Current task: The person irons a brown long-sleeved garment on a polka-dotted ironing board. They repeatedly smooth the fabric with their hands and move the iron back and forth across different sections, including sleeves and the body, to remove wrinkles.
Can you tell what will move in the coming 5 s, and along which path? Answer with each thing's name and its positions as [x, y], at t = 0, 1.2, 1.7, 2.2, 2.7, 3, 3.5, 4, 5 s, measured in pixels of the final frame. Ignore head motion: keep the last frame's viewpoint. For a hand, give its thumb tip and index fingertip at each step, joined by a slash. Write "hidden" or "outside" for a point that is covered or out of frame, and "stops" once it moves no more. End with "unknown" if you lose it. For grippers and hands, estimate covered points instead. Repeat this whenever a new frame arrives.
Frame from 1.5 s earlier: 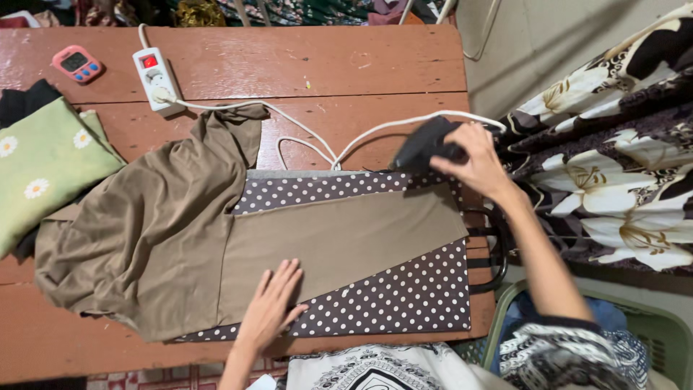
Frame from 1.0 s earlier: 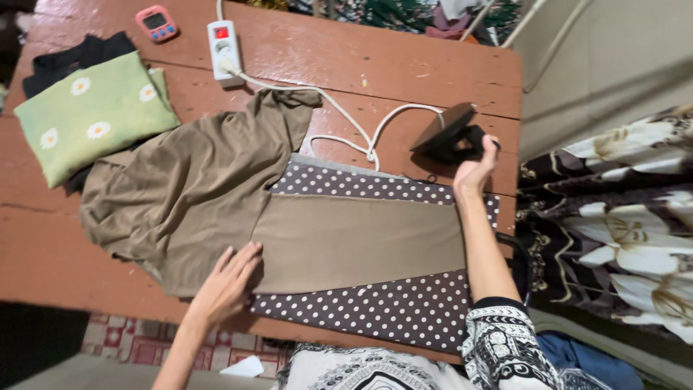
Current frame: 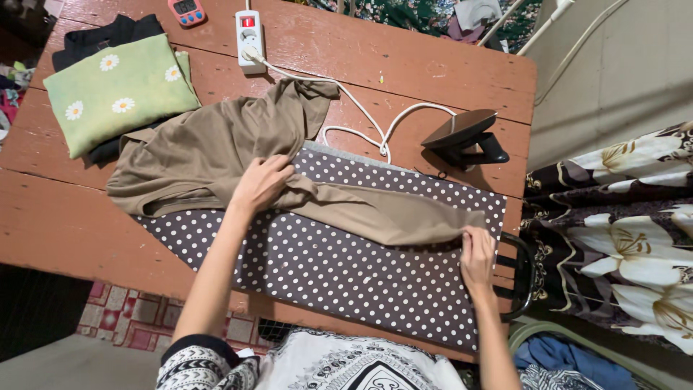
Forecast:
black clothes iron: [466, 140] [466, 140] [466, 140] [466, 140] [466, 140] [466, 140] [466, 140] [466, 140] [441, 249]
brown long-sleeved garment: [260, 173] [258, 182] [243, 184] [245, 187] [252, 190] [258, 189] [253, 189] [263, 186] [267, 185]
left hand: [284, 180]/[289, 174] [273, 164]/[276, 157] [236, 167]/[220, 168] [240, 232]/[235, 201] [178, 176]/[162, 175] [247, 173]/[234, 173] [350, 219]/[340, 188] [328, 198]/[324, 169] [366, 213]/[365, 187]
right hand: [465, 232]/[465, 228] [477, 248]/[498, 240] [460, 233]/[480, 220] [456, 229]/[482, 215] [466, 232]/[494, 220] [471, 229]/[491, 214] [404, 231]/[415, 205] [442, 224]/[460, 206] [420, 268]/[440, 255]

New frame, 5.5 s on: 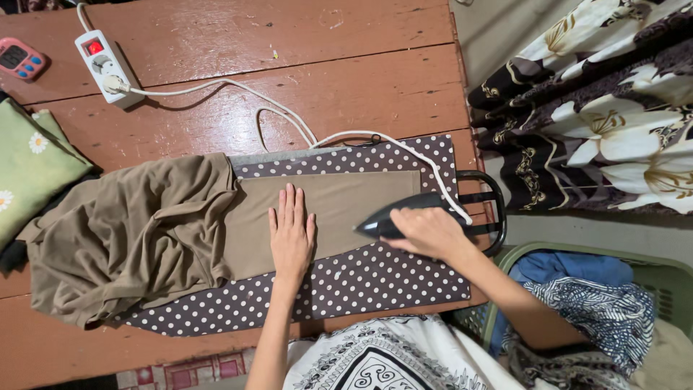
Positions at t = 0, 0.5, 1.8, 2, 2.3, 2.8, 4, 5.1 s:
black clothes iron: [405, 217] [423, 224] [428, 169] [412, 193] [399, 218] [414, 210] [405, 196] [361, 237]
left hand: [312, 216]/[298, 190] [330, 220]/[318, 200] [371, 241]/[363, 208] [334, 230]/[334, 202] [307, 217]/[293, 190] [303, 218]/[290, 190] [383, 277]/[392, 249] [274, 237]/[267, 213]
right hand: [387, 240]/[403, 220] [407, 221]/[429, 210] [416, 160]/[438, 145] [387, 217]/[413, 201] [371, 249]/[393, 228] [389, 233]/[415, 219] [383, 212]/[407, 195] [335, 253]/[360, 234]

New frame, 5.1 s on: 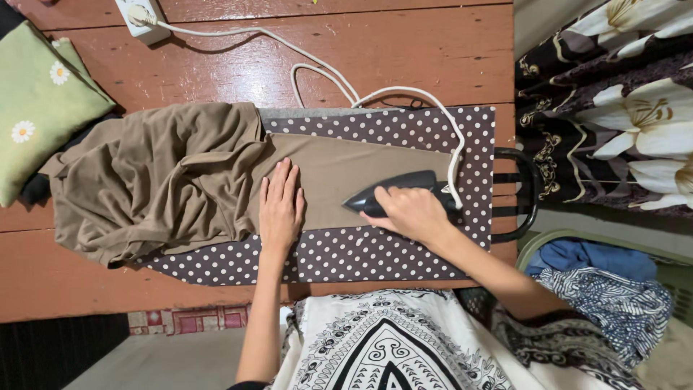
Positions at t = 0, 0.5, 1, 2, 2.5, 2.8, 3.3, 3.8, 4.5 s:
black clothes iron: [398, 196] [396, 204] [400, 185] [390, 133] [402, 47] [397, 59] [374, 71] stops
brown long-sleeved garment: [222, 182] [222, 182] [222, 182] [222, 182] [222, 182] [222, 182] [224, 189] [217, 192] [206, 190]
left hand: [300, 192]/[294, 166] [298, 191]/[293, 166] [303, 197]/[302, 175] [355, 233]/[363, 212] [362, 236]/[369, 208] [364, 237]/[371, 209] [235, 185]/[221, 164] [245, 198]/[246, 194] [208, 153]/[189, 131]
right hand: [362, 213]/[390, 197] [363, 222]/[391, 209] [368, 192]/[396, 184] [368, 145]/[400, 135] [459, 37]/[446, 46] [470, 65]/[450, 62] [439, 164]/[466, 154] [466, 185]/[479, 180] [474, 185]/[492, 175]

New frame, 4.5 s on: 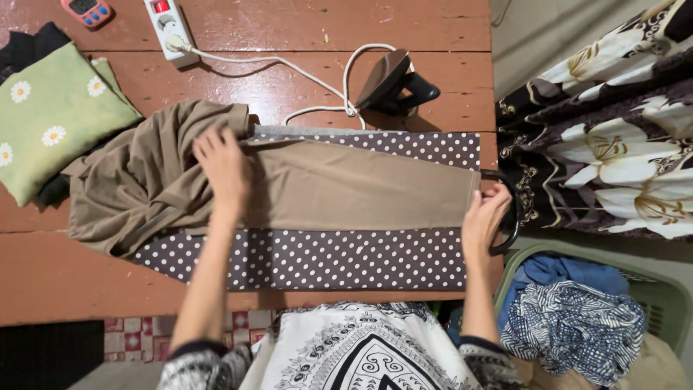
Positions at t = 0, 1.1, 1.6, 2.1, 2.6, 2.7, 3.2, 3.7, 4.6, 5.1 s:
black clothes iron: [396, 86] [403, 75] [413, 168] [407, 165] [417, 181] [419, 184] [428, 208] [396, 216] [410, 200] [428, 210]
brown long-sleeved garment: [236, 182] [247, 170] stops
left hand: [239, 151]/[226, 129] [316, 198]/[304, 170] [313, 200]/[302, 174] [311, 200]/[301, 174] [310, 200]/[301, 175] [310, 200]/[300, 175] [311, 201]/[302, 176] [308, 199]/[301, 172] [305, 200]/[300, 173] [308, 204]/[302, 182]
right hand: [477, 192]/[493, 184] [408, 105]/[407, 89] [394, 188]/[413, 174] [387, 186]/[412, 172] [401, 205]/[421, 189] [401, 206]/[424, 191] [412, 237]/[432, 216] [372, 249]/[395, 230] [383, 213]/[410, 207] [404, 221]/[432, 217]

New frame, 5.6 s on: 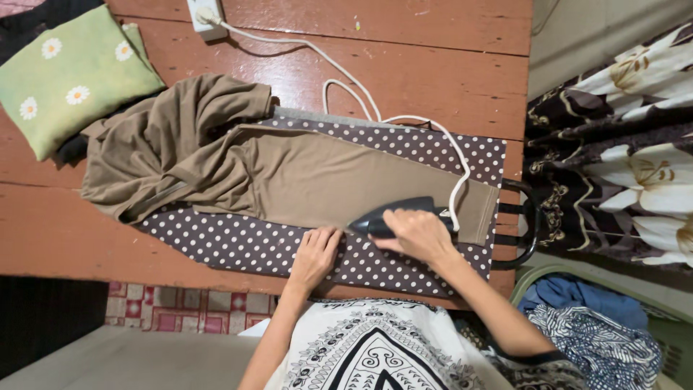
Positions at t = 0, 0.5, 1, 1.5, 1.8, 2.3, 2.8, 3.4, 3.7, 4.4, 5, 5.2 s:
black clothes iron: [397, 220] [383, 219] [396, 164] [396, 151] [393, 159] [386, 141] [422, 74] [423, 63] [423, 63] [423, 63] [404, 57] [391, 138]
left hand: [332, 248]/[338, 230] [327, 240]/[321, 227] [350, 248]/[359, 226] [366, 255]/[378, 228] [362, 252]/[374, 228] [360, 248]/[373, 226] [343, 239]/[363, 218] [251, 218]/[262, 191] [245, 201]/[257, 172] [286, 221]/[290, 194] [280, 151]/[276, 146] [280, 145]/[277, 143]
right hand: [372, 239]/[396, 225] [362, 244]/[384, 227] [375, 163]/[405, 163] [377, 155]/[407, 151] [370, 171]/[399, 163] [365, 154]/[395, 148] [416, 93]/[434, 71] [467, 88]/[464, 86] [440, 191]/[480, 177] [452, 175]/[485, 155] [410, 75]/[425, 62] [383, 169]/[398, 151]

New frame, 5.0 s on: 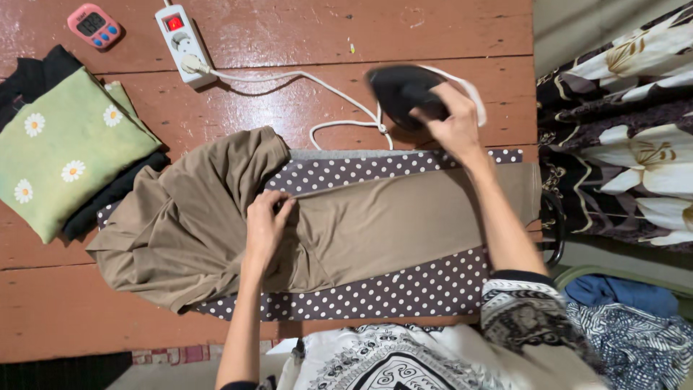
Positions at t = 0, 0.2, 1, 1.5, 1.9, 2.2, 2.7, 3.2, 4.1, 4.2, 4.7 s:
black clothes iron: [409, 95] [407, 181] [402, 218] [402, 202] [406, 186] [410, 193] [425, 224] [429, 247] [406, 263] [408, 269] [452, 230]
left hand: [293, 201]/[287, 196] [292, 196]/[288, 192] [294, 195]/[281, 196] [292, 193]/[279, 194] [294, 192]/[280, 194] [294, 191]/[281, 194] [293, 191]/[279, 191] [289, 192]/[275, 181] [337, 219]/[338, 192] [337, 220]/[337, 192] [349, 247]/[353, 224]
right hand: [416, 111]/[430, 96] [401, 210]/[414, 192] [384, 241]/[400, 225] [376, 219]/[399, 203] [377, 189]/[404, 181] [385, 209]/[409, 195] [396, 239]/[423, 229] [402, 265]/[428, 252] [379, 281]/[401, 268] [384, 297]/[401, 276] [422, 236]/[452, 232]

